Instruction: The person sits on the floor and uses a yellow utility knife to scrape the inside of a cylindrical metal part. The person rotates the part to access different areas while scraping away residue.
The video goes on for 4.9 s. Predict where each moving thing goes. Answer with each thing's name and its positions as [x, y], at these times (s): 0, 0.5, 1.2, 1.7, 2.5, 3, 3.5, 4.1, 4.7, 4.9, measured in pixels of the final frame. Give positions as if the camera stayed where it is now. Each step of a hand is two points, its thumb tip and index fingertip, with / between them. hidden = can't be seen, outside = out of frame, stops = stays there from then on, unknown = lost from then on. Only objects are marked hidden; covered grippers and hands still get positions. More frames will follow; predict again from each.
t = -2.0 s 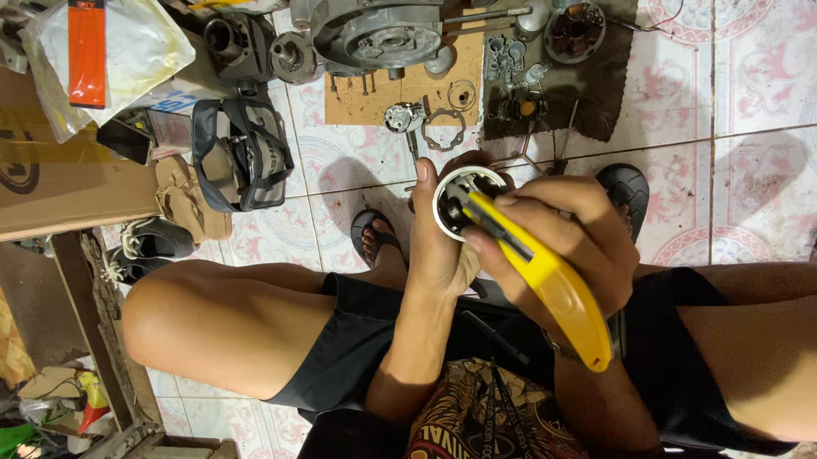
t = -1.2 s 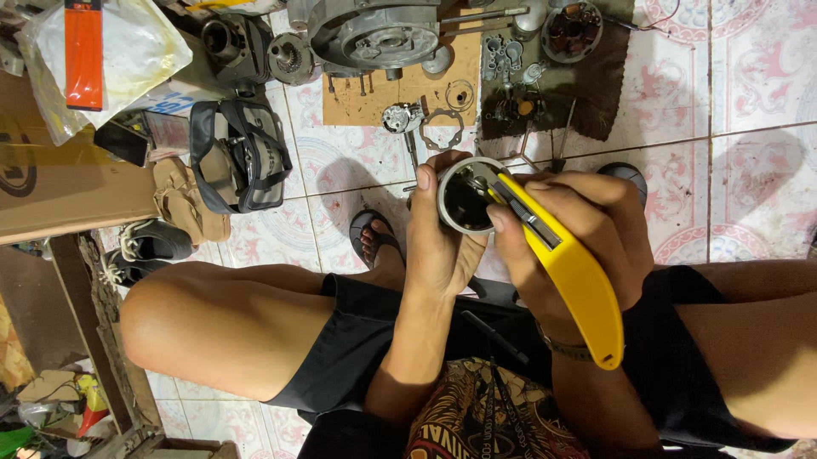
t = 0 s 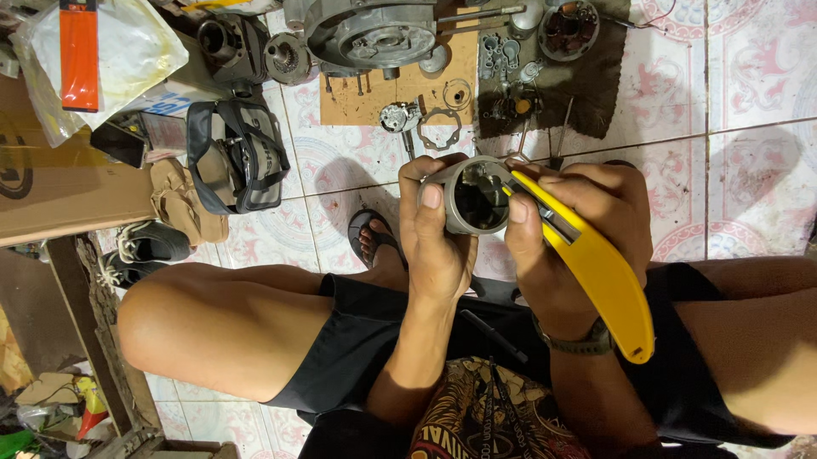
yellow utility knife: [585, 251] [593, 249] [611, 240] [652, 222] [588, 260] [568, 267] [573, 266] [575, 262] [578, 253] [580, 250]
cylindrical metal piston: [474, 195] [470, 195] [470, 197] [467, 199] [431, 206] [426, 206] [429, 208] [431, 208] [435, 205] [437, 205]
left hand: [432, 193]/[439, 172] [437, 198]/[433, 178] [447, 206]/[430, 187] [442, 210]/[430, 181] [396, 209]/[415, 152] [386, 201]/[411, 153] [387, 202]/[411, 155] [391, 202]/[410, 155] [387, 191]/[416, 153] [389, 191]/[419, 154]
right hand: [524, 200]/[551, 188] [530, 198]/[549, 190] [544, 190]/[565, 180] [585, 183]/[608, 171] [501, 231]/[506, 209] [490, 241]/[488, 217] [494, 235]/[497, 211] [488, 238]/[491, 215] [491, 226]/[495, 209] [494, 222]/[494, 204]

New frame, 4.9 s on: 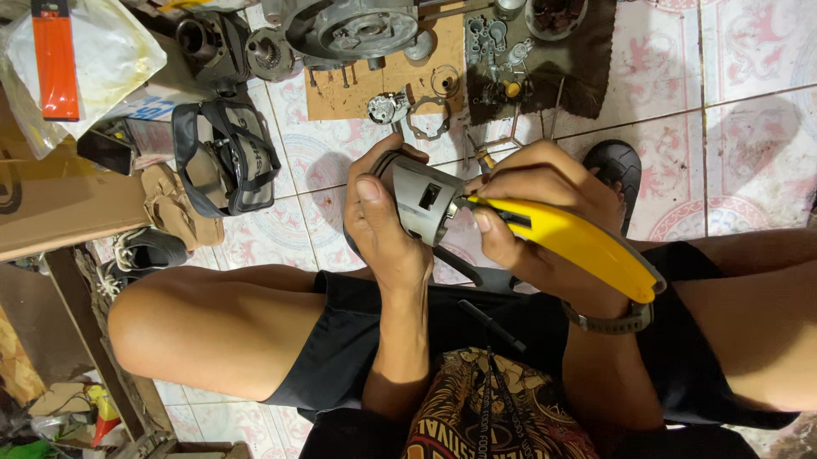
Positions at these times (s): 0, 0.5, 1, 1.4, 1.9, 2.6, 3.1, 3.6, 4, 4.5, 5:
yellow utility knife: [567, 236] [573, 233] [612, 232] [611, 181] [584, 188] [589, 194] [586, 197] [577, 248] [537, 259] [502, 271] [496, 274]
cylindrical metal piston: [419, 196] [420, 194] [430, 191] [433, 194] [436, 195] [434, 202] [432, 201] [442, 197] [440, 201] [437, 206] [431, 208]
left hand: [366, 185]/[399, 145] [363, 178]/[401, 145] [380, 160]/[431, 142] [378, 161]/[439, 148] [379, 161]/[436, 147] [376, 164]/[434, 157] [374, 164]/[439, 155] [390, 186]/[421, 155] [382, 193]/[412, 180] [379, 189]/[404, 181] [375, 192]/[401, 184]
right hand: [476, 211]/[477, 193] [483, 211]/[484, 190] [525, 201]/[532, 168] [532, 171]/[535, 150] [519, 184]/[518, 159] [520, 199]/[518, 175] [516, 200]/[516, 174] [497, 217]/[521, 193] [469, 223]/[493, 205] [453, 235]/[467, 220] [446, 236]/[459, 224]

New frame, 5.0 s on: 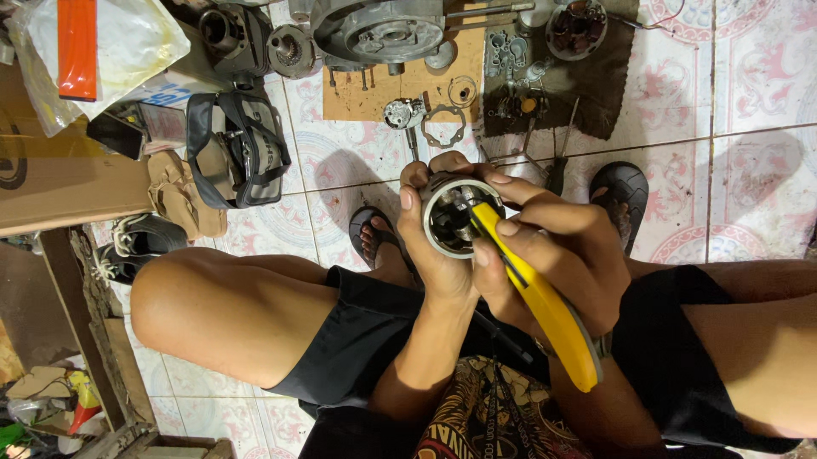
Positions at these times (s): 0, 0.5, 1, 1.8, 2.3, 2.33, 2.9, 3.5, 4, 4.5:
left hand: [407, 196]/[432, 190] [405, 197]/[427, 189] [407, 195]/[431, 189] [411, 193]/[435, 190] [412, 188]/[437, 179] [412, 188]/[436, 179] [414, 186]/[442, 176] [409, 191]/[436, 187] [411, 193]/[435, 186] [407, 198]/[429, 194]

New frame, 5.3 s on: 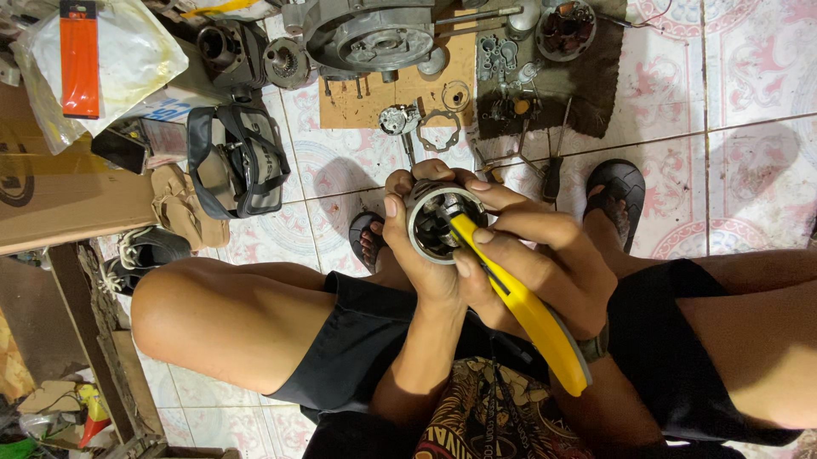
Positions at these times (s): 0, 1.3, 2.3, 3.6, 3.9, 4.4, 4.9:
yellow utility knife: [518, 295] [520, 286] [514, 297] [512, 309] [515, 309] [512, 308] [502, 306]
right hand: [465, 259]/[478, 237] [469, 244]/[484, 230] [462, 264]/[477, 238] [459, 271]/[471, 253] [460, 265]/[476, 250] [457, 268]/[471, 247] [449, 268]/[461, 254]

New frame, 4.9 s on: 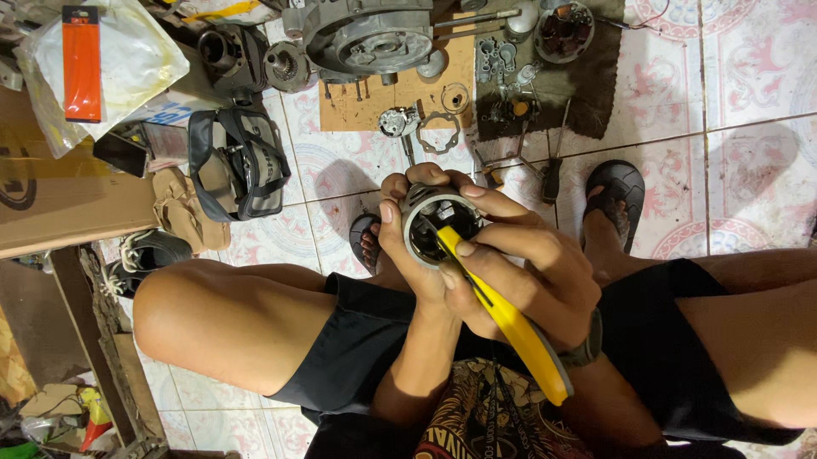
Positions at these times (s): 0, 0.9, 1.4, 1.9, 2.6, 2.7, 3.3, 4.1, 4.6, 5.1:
yellow utility knife: [499, 306] [499, 303] [552, 278] [544, 278] [528, 287] [529, 283] [517, 296] [513, 301] [510, 303] [518, 299]
cylindrical metal piston: [442, 227] [447, 221] [454, 213] [455, 215] [452, 219] stops
left hand: [389, 207]/[410, 199] [395, 200]/[418, 192] [408, 193]/[434, 175] [405, 193]/[437, 174] [404, 200]/[430, 179] [404, 200]/[429, 181] [400, 203]/[427, 182] [398, 210]/[421, 186] stops
right hand: [447, 269]/[459, 255] [453, 266]/[467, 248] [490, 239]/[504, 215] [488, 240]/[502, 213] [473, 248]/[488, 224] [472, 245]/[491, 223] [461, 253]/[487, 226] [459, 262]/[477, 240] [452, 267]/[477, 241] [464, 258]/[485, 237]

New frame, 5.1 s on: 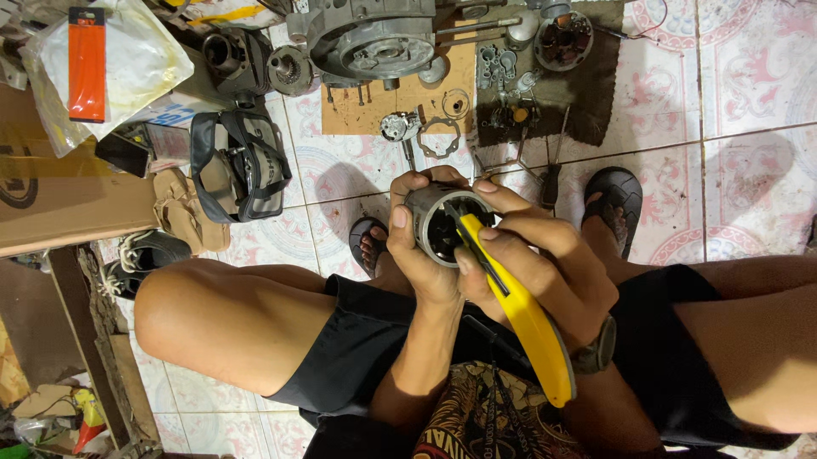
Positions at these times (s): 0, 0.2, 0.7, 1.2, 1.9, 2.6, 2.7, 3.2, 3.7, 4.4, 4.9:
yellow utility knife: [518, 300] [521, 298] [523, 295] [520, 292] [511, 301] [521, 306] [511, 304] [521, 305] [620, 270] [595, 245] [596, 257]
cylindrical metal piston: [449, 224] [450, 225] [451, 223] [451, 222] [448, 223] [448, 225] [447, 224] [449, 226] [446, 226] [427, 214] [426, 194]
left hand: [401, 215]/[425, 190] [401, 215]/[425, 190] [404, 216]/[425, 190] [404, 214]/[425, 189] [402, 214]/[421, 190] [400, 217]/[421, 191] [402, 218]/[420, 192] [401, 219]/[423, 193] [398, 215]/[437, 178] [395, 197]/[452, 200] [395, 174]/[455, 169]
right hand: [465, 259]/[486, 238] [470, 253]/[490, 236] [468, 255]/[491, 230] [467, 255]/[487, 229] [456, 264]/[479, 239] [467, 261]/[483, 244] [456, 263]/[476, 242] [466, 261]/[483, 244] [558, 231]/[577, 214] [531, 226]/[534, 199] [523, 233]/[525, 204]

